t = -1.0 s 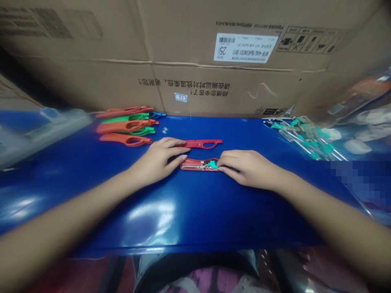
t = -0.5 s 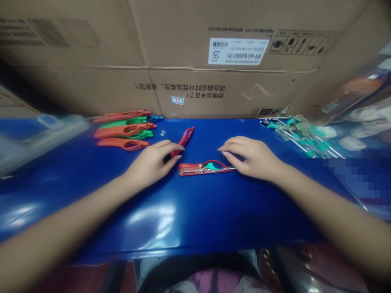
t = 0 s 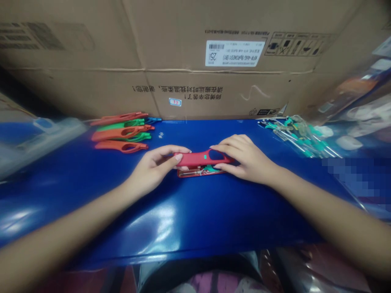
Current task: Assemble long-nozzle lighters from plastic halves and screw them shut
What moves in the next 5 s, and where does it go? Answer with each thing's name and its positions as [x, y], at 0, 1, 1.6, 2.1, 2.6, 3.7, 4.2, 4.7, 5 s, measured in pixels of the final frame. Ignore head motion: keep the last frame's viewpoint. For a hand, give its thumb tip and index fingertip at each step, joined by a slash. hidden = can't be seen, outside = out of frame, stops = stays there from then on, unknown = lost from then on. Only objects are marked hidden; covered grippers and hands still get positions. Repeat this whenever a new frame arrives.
red lighter cover half: [200, 158] [200, 169] [200, 168] [201, 169] [201, 165] [202, 161] [201, 158] [201, 154] [203, 165]
red lighter body with long nozzle: [202, 172] [201, 173] [201, 173] [201, 174] [201, 168] [202, 165] [201, 162] [201, 157] [203, 168]
left hand: [186, 156]/[189, 153] [190, 177]/[193, 167] [190, 177]/[193, 168] [191, 177]/[193, 168] [188, 172]/[191, 164] [187, 171]/[191, 163] [184, 167]/[189, 160] [185, 162]/[186, 158] [189, 160]/[189, 157]
right hand: [217, 169]/[211, 151] [213, 177]/[210, 165] [213, 176]/[210, 165] [212, 176]/[208, 164] [213, 168]/[208, 162] [217, 166]/[217, 165] [216, 164]/[213, 153] [218, 159]/[223, 155] [212, 172]/[210, 158]

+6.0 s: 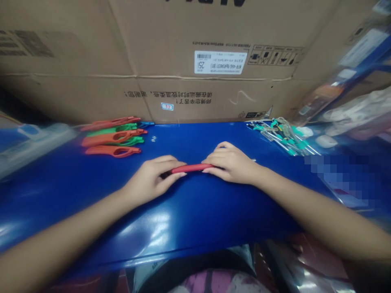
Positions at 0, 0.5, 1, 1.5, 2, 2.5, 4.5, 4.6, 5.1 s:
red lighter cover half: [194, 168] [191, 170] [191, 169] [178, 156] [181, 171] [185, 178] [192, 167] stops
red lighter body with long nozzle: [195, 169] [192, 171] [192, 170] [182, 157] [184, 172] [187, 178] [197, 168] stops
left hand: [184, 176]/[188, 167] [184, 179]/[191, 170] [180, 177]/[186, 170] [172, 163]/[177, 157] [187, 180]/[181, 184] [184, 187]/[184, 184] [178, 173]/[182, 164] stops
right hand: [205, 171]/[202, 167] [205, 169]/[202, 166] [206, 170]/[209, 167] [218, 151]/[217, 147] [209, 169]/[205, 166] [208, 174]/[209, 176] [268, 131]/[272, 129] [268, 130]/[272, 127] [261, 102]/[270, 96]

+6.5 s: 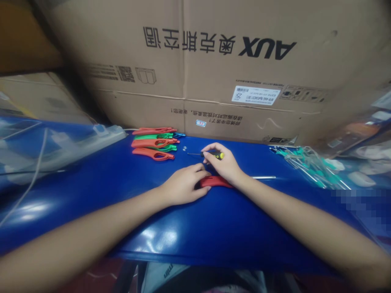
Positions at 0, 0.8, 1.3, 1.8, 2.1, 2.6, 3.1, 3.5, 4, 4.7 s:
red lighter cover half: [216, 181] [233, 190] [234, 189] [234, 189] [234, 189] [235, 189] [235, 189] [235, 189] [232, 191] [230, 191]
red lighter body with long nozzle: [219, 182] [235, 191] [236, 190] [236, 190] [236, 190] [236, 190] [237, 190] [236, 190] [234, 192] [232, 192]
black and yellow screwdriver: [212, 154] [248, 160] [244, 165] [244, 166] [244, 166] [245, 167] [247, 166] [251, 167] [242, 160] [239, 165]
small silver screw: [186, 153] [221, 173] [218, 184] [218, 185] [218, 186] [219, 187] [220, 189] [224, 192] [222, 187] [222, 187]
left hand: [208, 188]/[212, 180] [221, 196]/[224, 183] [222, 187]/[221, 191] [222, 187]/[222, 191] [223, 189]/[222, 193] [223, 189]/[223, 194] [223, 193]/[223, 197] [225, 199]/[225, 199] [221, 203]/[226, 184] [219, 199]/[227, 187]
right hand: [202, 153]/[205, 152] [252, 146]/[255, 155] [251, 151]/[250, 157] [251, 151]/[251, 157] [250, 151]/[250, 157] [250, 153]/[250, 158] [252, 152]/[252, 156] [250, 158]/[248, 157] [233, 156]/[239, 138] [228, 166]/[234, 149]

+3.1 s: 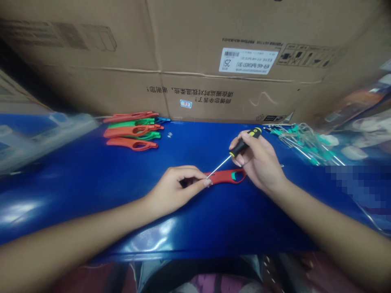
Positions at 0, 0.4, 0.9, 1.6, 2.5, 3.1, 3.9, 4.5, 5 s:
black and yellow screwdriver: [236, 150] [240, 152] [227, 144] [225, 150] [215, 152] [214, 149] [216, 155] [214, 154] [217, 150]
left hand: [210, 182]/[211, 187] [213, 189]/[213, 188] [210, 192]/[214, 171] [207, 189]/[215, 175] [207, 189]/[214, 178] [207, 191]/[217, 175] [206, 190]/[213, 181] [207, 190]/[216, 177] [208, 191]/[216, 178]
right hand: [241, 132]/[243, 138] [239, 140]/[236, 139] [216, 139]/[223, 114] [211, 153]/[216, 130] [206, 163]/[200, 133] [214, 152]/[201, 132] [209, 164]/[199, 140] [220, 151]/[198, 132] [215, 153]/[197, 129]

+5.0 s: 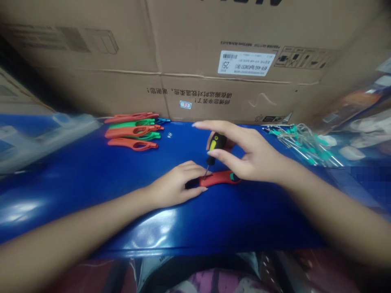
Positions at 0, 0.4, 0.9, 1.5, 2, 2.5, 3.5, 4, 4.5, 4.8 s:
black and yellow screwdriver: [214, 150] [214, 152] [214, 157] [214, 154] [211, 154] [211, 159] [212, 161] [215, 157] stops
right hand: [212, 153]/[195, 129] [213, 153]/[197, 137] [213, 156]/[195, 135] [207, 163]/[195, 141] [217, 149]/[193, 130] [216, 155]/[195, 144] [223, 159]/[195, 144] [214, 155]/[203, 145] [215, 153]/[196, 138] [211, 155]/[199, 143]

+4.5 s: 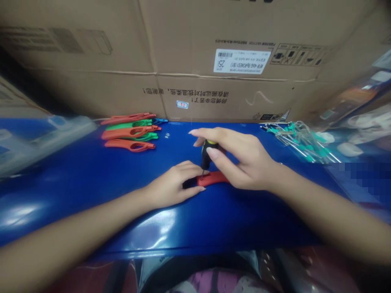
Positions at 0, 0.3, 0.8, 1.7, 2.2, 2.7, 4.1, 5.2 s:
red lighter cover half: [216, 177] [217, 177] [217, 178] [217, 179] [216, 178] [215, 180] [205, 127] [204, 124]
red lighter body with long nozzle: [219, 178] [219, 178] [219, 178] [219, 179] [219, 179] [218, 181] [209, 128] [208, 125]
black and yellow screwdriver: [207, 155] [210, 155] [208, 155] [210, 158] [208, 156] [206, 155] [223, 137] [228, 137]
orange-red lighter shell: [129, 146] [129, 146] [129, 146] [129, 146] [129, 146] [129, 146] [138, 146] [174, 174]
left hand: [204, 189]/[210, 178] [205, 189]/[210, 178] [204, 189]/[211, 177] [204, 188]/[210, 179] [204, 188]/[208, 179] [205, 188]/[208, 180] [143, 154]/[145, 156] [159, 178]/[165, 172]
right hand: [210, 152]/[191, 138] [206, 155]/[195, 142] [212, 150]/[194, 145] [205, 163]/[193, 147] [205, 160]/[193, 146] [197, 163]/[196, 159] [222, 140]/[216, 132] [227, 140]/[227, 138]

